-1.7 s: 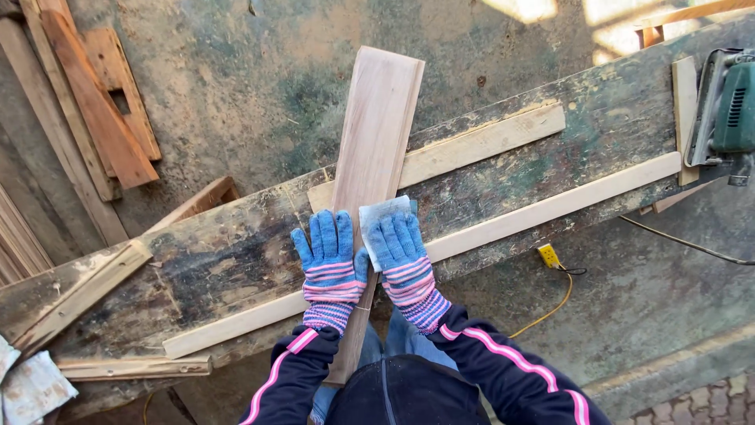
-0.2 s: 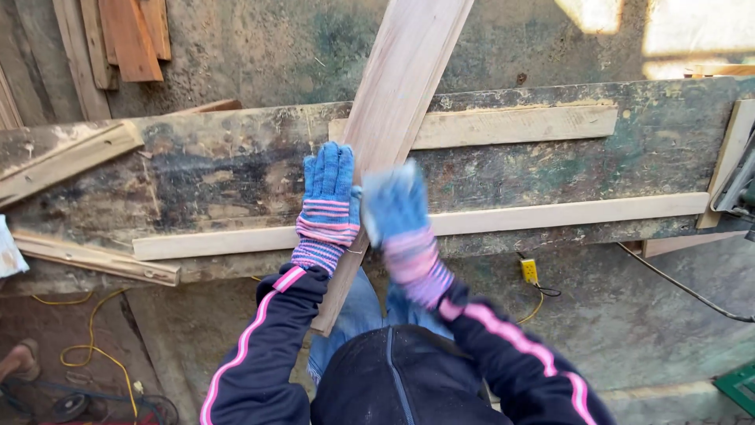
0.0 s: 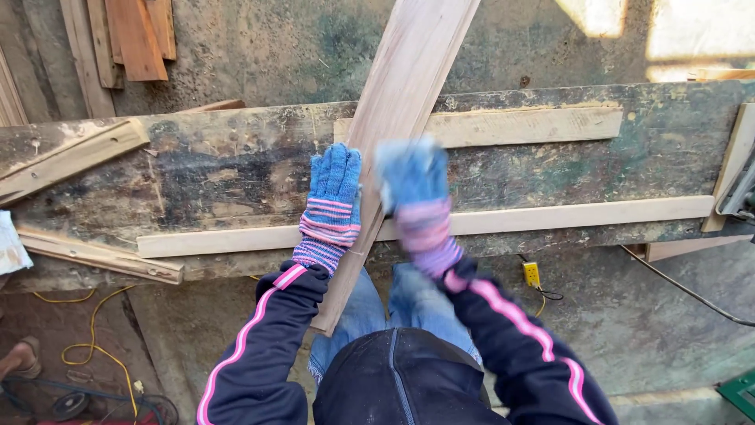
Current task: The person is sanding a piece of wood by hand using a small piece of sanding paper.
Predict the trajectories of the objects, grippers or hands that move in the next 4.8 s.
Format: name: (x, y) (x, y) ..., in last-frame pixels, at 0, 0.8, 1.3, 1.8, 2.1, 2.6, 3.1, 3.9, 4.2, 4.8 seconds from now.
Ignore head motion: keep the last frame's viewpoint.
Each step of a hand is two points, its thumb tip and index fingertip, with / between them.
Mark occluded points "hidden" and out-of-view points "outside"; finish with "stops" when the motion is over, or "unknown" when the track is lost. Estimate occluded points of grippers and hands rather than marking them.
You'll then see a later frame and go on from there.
wide pale wooden board: (387, 130) (380, 160) (410, 143) (402, 185) (407, 174) (436, 161) (441, 167) (368, 291) (382, 325) (407, 346)
small piece of sandpaper: (405, 168) (417, 172) (348, 280) (322, 312) (363, 267) (387, 250) (425, 222) (432, 241) (292, 412) outside
left hand: (359, 188)/(353, 153) (347, 202)/(323, 170) (322, 280)/(313, 266) (312, 269)/(306, 267) (321, 267)/(308, 269) (324, 260)/(308, 260) (325, 252)/(312, 253) (270, 406)/(243, 375) outside/(221, 401) outside/(245, 406)
right hand: (391, 185)/(389, 156) (422, 196)/(406, 179) (356, 295)/(339, 289) (340, 323)/(319, 323) (366, 293)/(351, 291) (388, 277)/(374, 269) (431, 245)/(413, 235) (426, 278)/(391, 261) outside outside

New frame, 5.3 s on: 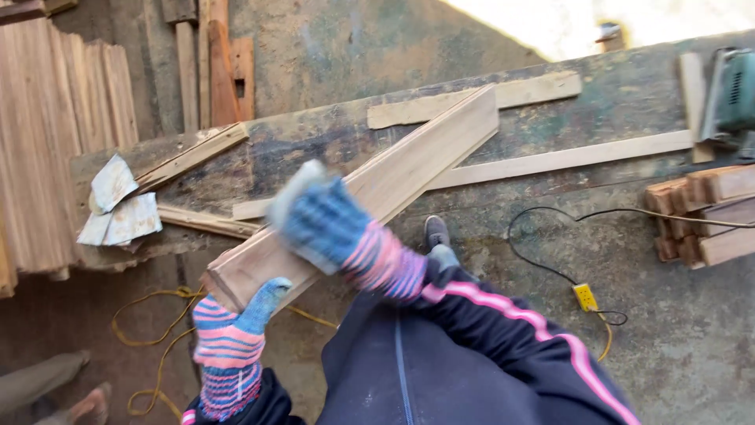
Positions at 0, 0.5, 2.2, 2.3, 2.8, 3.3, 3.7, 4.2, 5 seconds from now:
wide pale wooden board: (377, 187) (382, 181) hidden hidden hidden (352, 201) (375, 157) (348, 166) (364, 180)
small piece of sandpaper: (301, 201) (248, 234) (479, 83) (405, 127) (404, 144) (455, 99) (255, 214) (207, 234) (388, 132)
left hand: (289, 276)/(252, 250) (272, 278)/(273, 252) unknown
right hand: (341, 231)/(316, 206) (298, 261)/(262, 243) (479, 105)/(476, 83) (430, 159)/(422, 109) (445, 137)/(423, 119) (451, 123)/(445, 104) (305, 245)/(263, 216) (263, 270)/(207, 244) (382, 175)/(361, 151)

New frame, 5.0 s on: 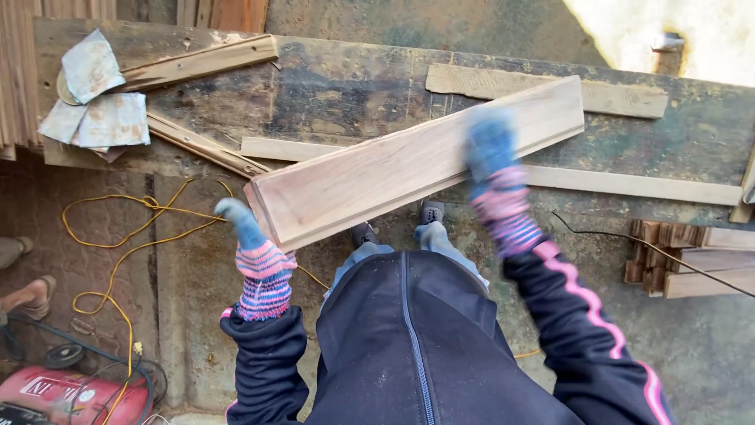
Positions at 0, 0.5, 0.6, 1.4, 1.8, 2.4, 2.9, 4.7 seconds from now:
wide pale wooden board: (419, 159) (445, 146) (454, 147) (440, 162) (452, 158) (494, 139) (493, 130) (470, 132)
small piece of sandpaper: (487, 130) (424, 179) (369, 199) (438, 181) (450, 176) (582, 125) (584, 91) (513, 117)
left hand: (251, 222)/(227, 203) (301, 223)/(289, 190) (306, 222)/(296, 193) (301, 224)/(281, 197) (301, 192)/(310, 187) (400, 178)/(387, 152) (510, 153)/(502, 110) (495, 152)/(489, 110)
right hand: (459, 175)/(446, 142) (409, 228)/(393, 202) (371, 238)/(347, 220) (432, 217)/(423, 194) (465, 202)/(453, 174) (576, 146)/(579, 117) (562, 125)/(569, 90) (536, 113)/(541, 85)

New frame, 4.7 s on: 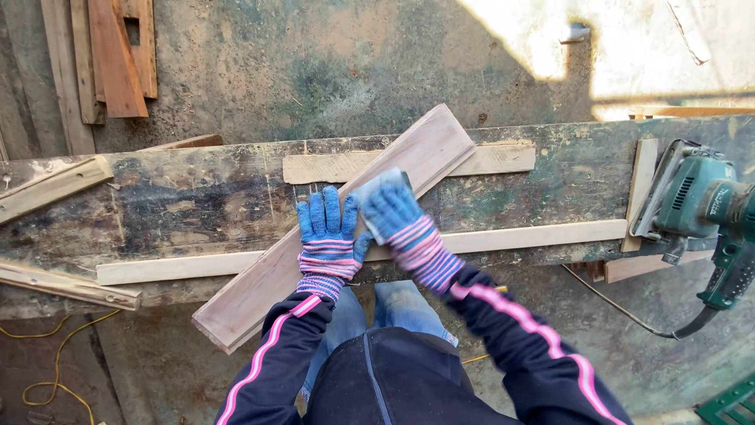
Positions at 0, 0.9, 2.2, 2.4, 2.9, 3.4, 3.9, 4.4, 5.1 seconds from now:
small piece of sandpaper: (381, 197) (462, 124) (478, 149) (467, 155) (457, 152) (318, 245) (300, 250) (302, 254) (480, 154)
left hand: (370, 236)/(352, 196) (371, 236)/(346, 194) (379, 255)/(358, 204) (378, 254)/(357, 201) (368, 252)/(336, 201) (287, 264)/(254, 242) (275, 268)/(247, 244) (278, 264)/(250, 238) (282, 266)/(257, 240)
right hand: (407, 186)/(405, 155) (467, 177)/(468, 165) (459, 180)/(457, 148) (441, 203)/(446, 169) (446, 185)/(439, 156) (338, 263)/(317, 243) (327, 264)/(299, 250) (317, 290)/(295, 259) (446, 179)/(451, 147)

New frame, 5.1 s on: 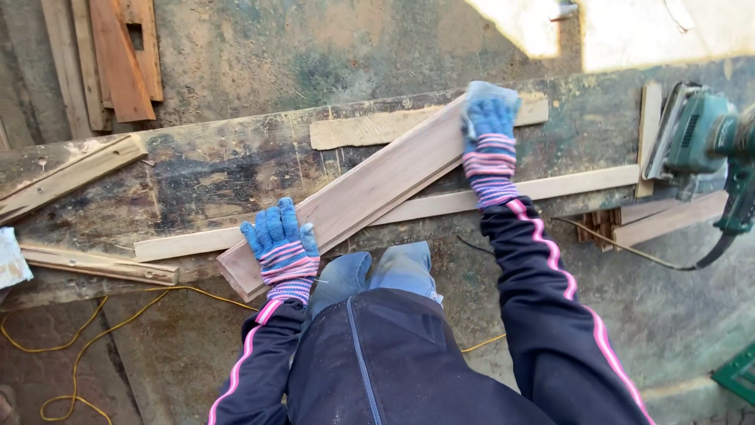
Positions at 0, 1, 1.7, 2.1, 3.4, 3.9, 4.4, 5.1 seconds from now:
wide pale wooden board: (366, 191) (373, 200) (362, 211) (361, 205) (384, 173) (374, 186) (358, 210) (357, 208)
small piece of sandpaper: (490, 104) (400, 176) (454, 168) (409, 184) hidden (332, 245) (315, 220) (431, 138)
left hand: (310, 225)/(286, 199) (310, 225)/(281, 206) (311, 230)/(282, 211) (309, 226)/(282, 207) (334, 196)/(304, 185) (272, 201)/(252, 204) (310, 243)/(274, 222) (309, 235)/(274, 213)
right hand: (460, 133)/(463, 101) (427, 199)/(393, 195) (446, 199)/(429, 191) (421, 210)/(402, 197) (333, 281)/(314, 277) (333, 274)/(310, 265) (353, 214)/(333, 196) (416, 175)/(401, 154)

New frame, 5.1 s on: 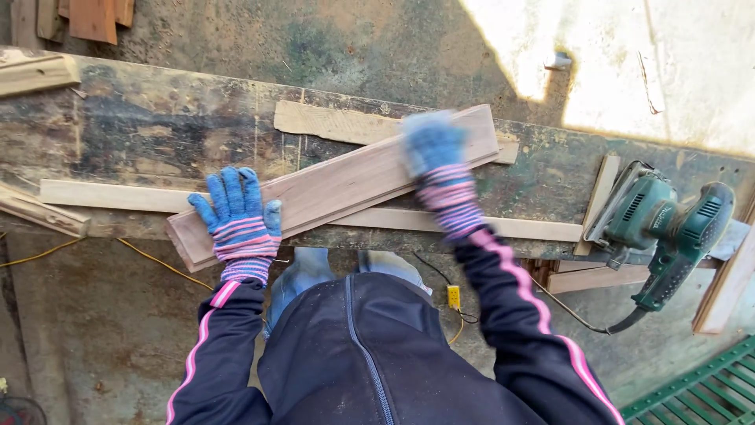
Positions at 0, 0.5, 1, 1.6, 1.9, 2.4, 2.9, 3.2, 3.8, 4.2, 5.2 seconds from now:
wide pale wooden board: (336, 187) (343, 180) (362, 186) (111, 112) (268, 171) (281, 187) (279, 180) (272, 179) (277, 184) (279, 184) (310, 154)
small piece of sandpaper: (428, 136) (479, 160) (558, 203) (568, 163) (512, 165) (470, 126) (307, 168) (309, 112) (267, 148) (290, 180) (432, 86)
left hand: (277, 201)/(245, 168) (286, 199)/(252, 162) (363, 196)/(324, 154) (182, 157)/(196, 146) (244, 196)/(260, 196) (271, 209)/(281, 204) (255, 191)/(227, 157) (257, 185)/(225, 151) (257, 191)/(229, 152) (263, 182)/(231, 146) (327, 158)/(288, 114)
right hand: (403, 169)/(394, 144) (461, 185)/(457, 164) (542, 217)/(555, 200) (564, 192)/(575, 169) (514, 194)/(520, 169) (459, 158)/(460, 133) (314, 198)/(290, 173) (304, 158)/(285, 119) (293, 176)/(263, 140) (306, 189)/(289, 158) (415, 126)/(412, 89)

